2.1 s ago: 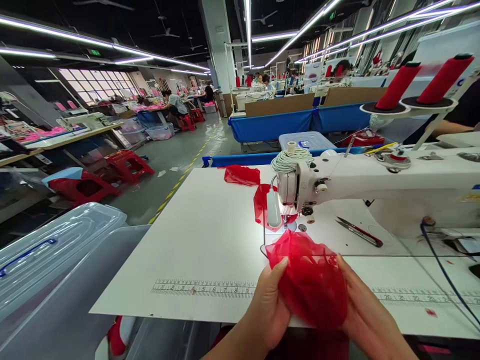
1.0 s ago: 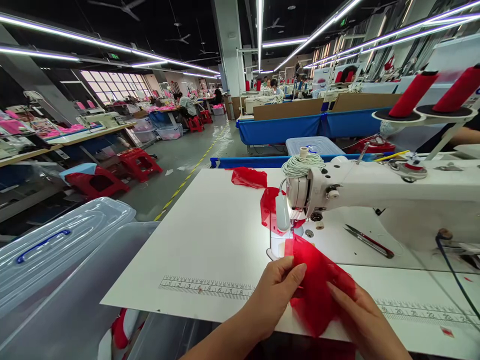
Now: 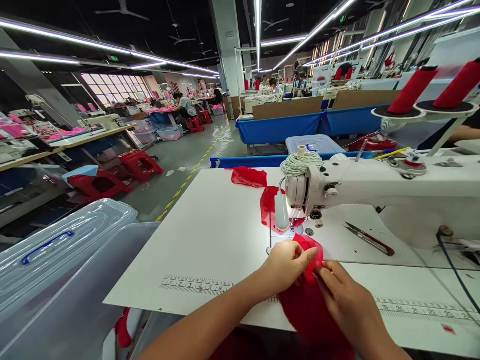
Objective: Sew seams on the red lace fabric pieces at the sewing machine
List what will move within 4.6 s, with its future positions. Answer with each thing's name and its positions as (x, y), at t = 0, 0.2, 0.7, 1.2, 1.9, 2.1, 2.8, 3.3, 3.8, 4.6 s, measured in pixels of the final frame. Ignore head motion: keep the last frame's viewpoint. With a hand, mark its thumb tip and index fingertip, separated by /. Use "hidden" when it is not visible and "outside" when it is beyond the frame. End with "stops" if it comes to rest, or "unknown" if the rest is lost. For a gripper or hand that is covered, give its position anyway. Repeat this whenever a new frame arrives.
red lace fabric piece: (309, 298) (307, 298) (319, 289) (310, 295) (307, 292) (309, 290) (310, 284) stops
left hand: (313, 252)/(302, 266) (306, 260)/(296, 262) (300, 255)/(299, 258) (298, 251)/(296, 241) (275, 247)/(282, 252) (278, 240)/(278, 248) (287, 246)/(289, 251) (281, 241)/(291, 237) stops
right hand: (321, 279)/(313, 276) (314, 284)/(305, 280) (334, 247)/(325, 241) (320, 270)/(304, 263) (306, 257)/(292, 251) (308, 258)/(292, 252) (308, 252)/(295, 245) (315, 251)/(295, 239) (318, 253)/(294, 237) (313, 249)/(291, 235)

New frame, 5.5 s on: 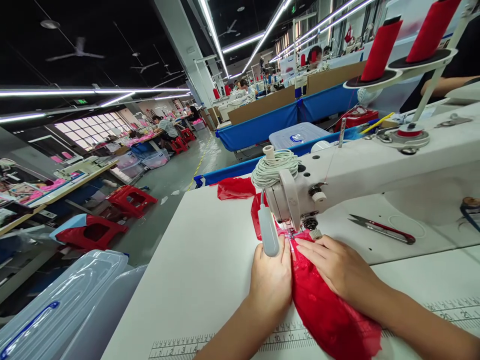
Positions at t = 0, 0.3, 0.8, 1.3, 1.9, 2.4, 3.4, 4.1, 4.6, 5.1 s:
red lace fabric piece: (324, 304) (326, 306) (326, 305) (330, 307) (326, 300) (327, 297) (324, 290) (323, 289) (322, 285) (322, 285)
left hand: (281, 255)/(292, 251) (280, 255)/(292, 249) (282, 253)/(292, 241) (308, 277)/(299, 266) (323, 305)/(299, 256) (323, 297)/(296, 248) (322, 298)/(304, 263) (328, 316)/(309, 263) (322, 303)/(304, 254) (324, 300)/(304, 258)
right hand: (322, 260)/(295, 247) (322, 258)/(297, 246) (321, 257)/(296, 245) (319, 263)/(302, 263) (329, 261)/(309, 263) (324, 254)/(310, 259) (325, 259)/(313, 269) (323, 256)/(320, 270) (321, 253)/(316, 262) (329, 258)/(307, 261)

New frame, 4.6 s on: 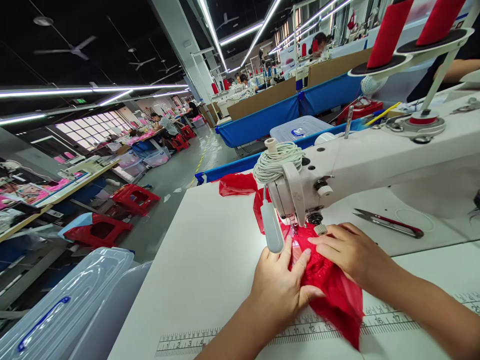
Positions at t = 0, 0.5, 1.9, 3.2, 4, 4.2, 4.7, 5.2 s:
red lace fabric piece: (327, 280) (327, 280) (324, 275) (322, 275) (317, 266) (318, 269) (320, 269) (323, 266)
left hand: (327, 298)/(308, 249) (330, 295)/(308, 253) (320, 287)/(305, 251) (331, 300)/(306, 255) (328, 292)/(303, 247) (327, 289)/(301, 266) (329, 294)/(303, 251) (330, 288)/(307, 249)
right hand: (326, 248)/(321, 257) (334, 253)/(312, 256) (331, 249)/(312, 253) (337, 256)/(319, 264) (338, 254)/(308, 249) (330, 257)/(309, 258) (331, 250)/(320, 260) (327, 247)/(317, 255)

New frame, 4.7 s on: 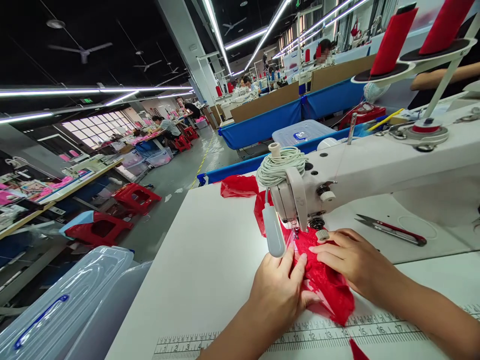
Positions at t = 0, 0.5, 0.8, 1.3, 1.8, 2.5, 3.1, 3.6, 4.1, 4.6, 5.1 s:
red lace fabric piece: (321, 274) (324, 272) (322, 270) (320, 266) (317, 264) (320, 256) (317, 240) (314, 240) (313, 241) (319, 241) (316, 252)
left hand: (330, 300)/(304, 256) (331, 295)/(308, 254) (329, 292)/(305, 251) (323, 289)/(305, 249) (319, 288)/(306, 251) (300, 256)/(308, 259) (295, 237)/(300, 239) (291, 244)/(301, 246) (288, 242)/(300, 248) (294, 245)/(299, 252) (297, 248)/(298, 258)
right hand: (332, 256)/(321, 266) (328, 252)/(318, 260) (330, 254)/(319, 259) (334, 253)/(314, 251) (335, 255)/(313, 251) (344, 275)/(315, 258) (337, 239)/(329, 241) (335, 238)/(326, 235) (339, 248)/(333, 248) (347, 243)/(344, 247) (335, 255)/(326, 259)

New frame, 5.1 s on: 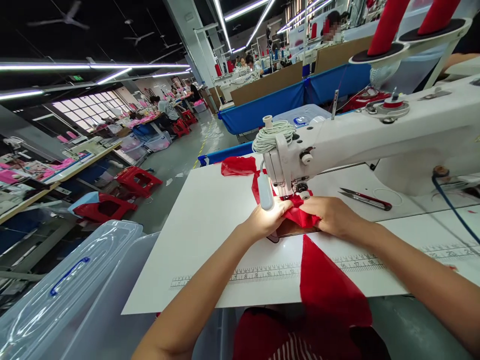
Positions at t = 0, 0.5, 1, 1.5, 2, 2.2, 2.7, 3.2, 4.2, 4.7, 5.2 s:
left hand: (284, 211)/(284, 218) (278, 212)/(280, 217) (284, 213)/(282, 216) (281, 219)/(286, 227) (283, 223)/(290, 219) (280, 226)/(290, 217) (316, 250)/(295, 219) (313, 249)/(293, 218) (308, 243)/(288, 216) (309, 246)/(290, 217) (310, 254)/(292, 218)
right hand: (315, 216)/(307, 219) (313, 209)/(307, 208) (313, 209)/(306, 209) (313, 216)/(305, 225) (322, 222)/(302, 223) (319, 222)/(300, 221) (320, 223)/(297, 216) (319, 222)/(300, 219) (323, 221)/(308, 222) (322, 219)/(300, 216) unknown

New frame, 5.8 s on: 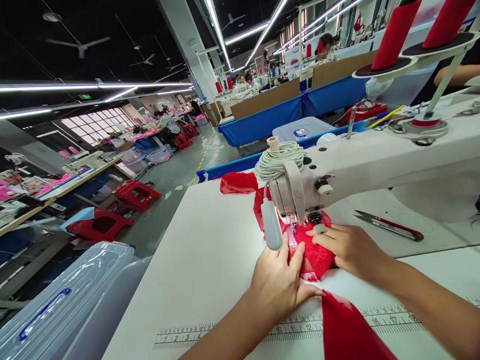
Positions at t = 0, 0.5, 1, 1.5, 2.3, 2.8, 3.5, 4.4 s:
red lace fabric piece: (313, 250) (311, 247) (302, 235) (302, 231) (302, 237) (307, 239) (309, 245) (307, 244)
red sheer fabric piece: (349, 333) (349, 333) (341, 334) (329, 327) (333, 332) (331, 321) (340, 328) (340, 328)
left hand: (328, 295)/(299, 244) (293, 258)/(297, 270) (287, 237)/(297, 237) (289, 234)/(288, 246) (292, 248)/(295, 256) (289, 256)/(297, 268) (331, 304)/(309, 260) (325, 289)/(304, 252)
right hand: (341, 246)/(322, 251) (332, 251)/(309, 240) (314, 237)/(333, 254) (331, 229)/(319, 230) (317, 241)/(314, 246) (332, 245)/(327, 257) (339, 248)/(327, 257) (327, 243)/(330, 257)

